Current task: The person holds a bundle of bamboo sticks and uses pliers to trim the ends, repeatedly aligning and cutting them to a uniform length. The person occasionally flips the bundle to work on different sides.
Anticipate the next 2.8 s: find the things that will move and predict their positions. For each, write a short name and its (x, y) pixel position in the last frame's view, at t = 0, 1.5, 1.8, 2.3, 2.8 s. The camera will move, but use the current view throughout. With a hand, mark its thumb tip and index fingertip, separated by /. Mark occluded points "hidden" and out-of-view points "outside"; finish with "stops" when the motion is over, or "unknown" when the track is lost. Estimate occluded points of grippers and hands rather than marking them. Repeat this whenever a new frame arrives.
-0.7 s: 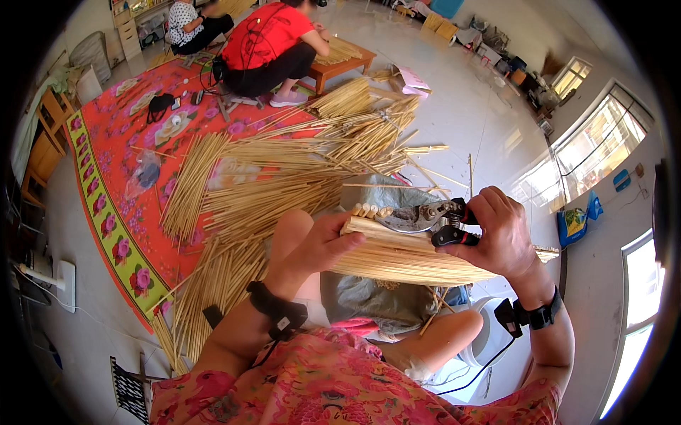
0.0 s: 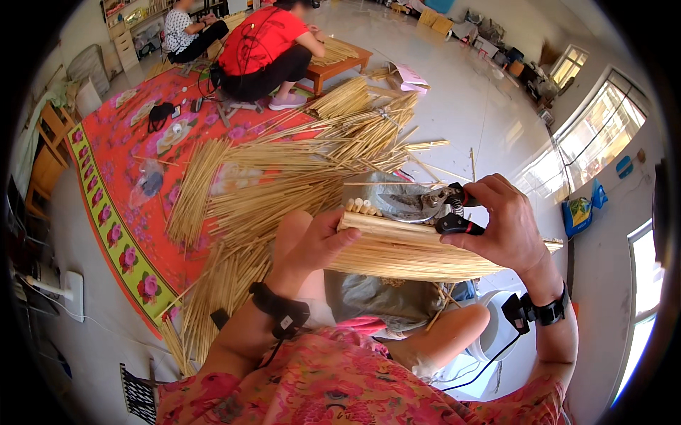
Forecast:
black-handled cutting pliers: (447, 208) (450, 205) (436, 204) (433, 206) (438, 211)
right hand: (450, 238)/(472, 201) (448, 235)/(474, 200) (437, 236)/(460, 194) (434, 239)/(463, 205) (441, 242)/(472, 212)

